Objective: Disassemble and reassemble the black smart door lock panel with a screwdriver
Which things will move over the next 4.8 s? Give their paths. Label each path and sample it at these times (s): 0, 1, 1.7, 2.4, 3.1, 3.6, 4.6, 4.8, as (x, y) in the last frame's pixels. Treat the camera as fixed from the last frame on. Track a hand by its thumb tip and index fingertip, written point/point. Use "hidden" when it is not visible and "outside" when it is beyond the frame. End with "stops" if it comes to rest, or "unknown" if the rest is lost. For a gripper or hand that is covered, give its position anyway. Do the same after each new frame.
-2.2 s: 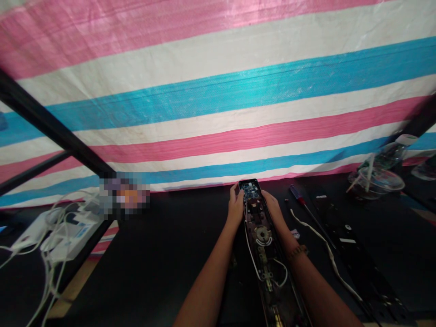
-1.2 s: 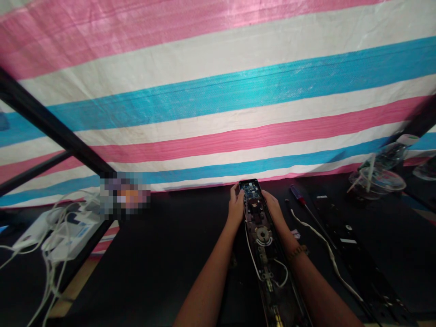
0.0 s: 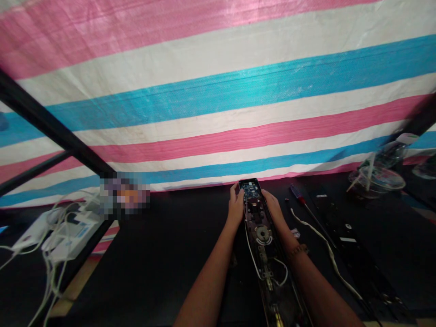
left hand: (241, 189)/(239, 184) (241, 189)/(239, 184) (242, 189)/(239, 184) (242, 189)/(239, 184) (241, 189)/(239, 184) (241, 190)/(239, 184) (228, 181)/(226, 176) (220, 191)/(220, 186)
right hand: (261, 190)/(256, 192) (261, 190)/(256, 192) (261, 190)/(256, 191) (261, 190)/(257, 193) (261, 189)/(256, 192) (262, 190)/(256, 192) (283, 207)/(285, 195) (283, 197)/(281, 195)

